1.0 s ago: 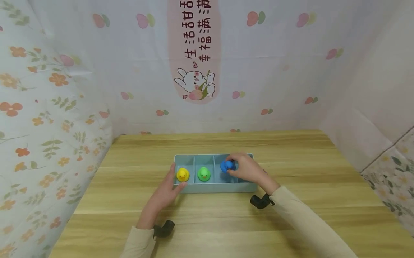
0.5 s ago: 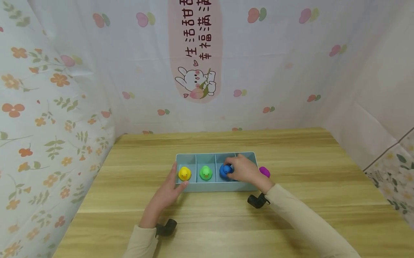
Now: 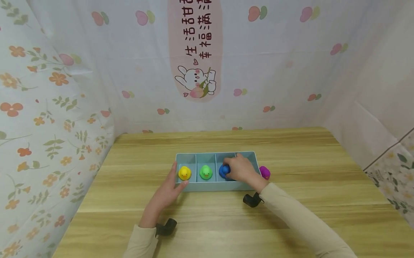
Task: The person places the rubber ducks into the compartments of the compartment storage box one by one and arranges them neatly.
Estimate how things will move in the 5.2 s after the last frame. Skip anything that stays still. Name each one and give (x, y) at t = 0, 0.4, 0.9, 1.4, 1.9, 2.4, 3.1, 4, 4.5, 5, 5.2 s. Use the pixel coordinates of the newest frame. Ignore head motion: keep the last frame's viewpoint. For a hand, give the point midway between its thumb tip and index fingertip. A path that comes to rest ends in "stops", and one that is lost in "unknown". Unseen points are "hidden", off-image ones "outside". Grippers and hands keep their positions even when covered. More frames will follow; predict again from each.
right hand: (227, 173) (227, 174) (227, 172) (230, 167) (237, 165) (247, 163) (264, 163) (266, 175) stops

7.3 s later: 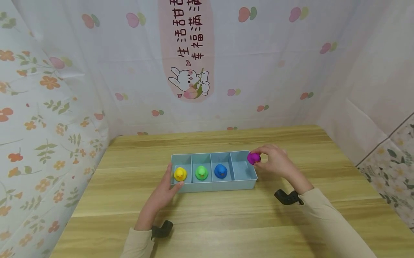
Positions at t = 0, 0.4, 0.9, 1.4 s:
purple rubber duck: (254, 158) (247, 159) (241, 165) (240, 168)
right hand: (256, 160) (249, 161) (243, 168) (241, 170)

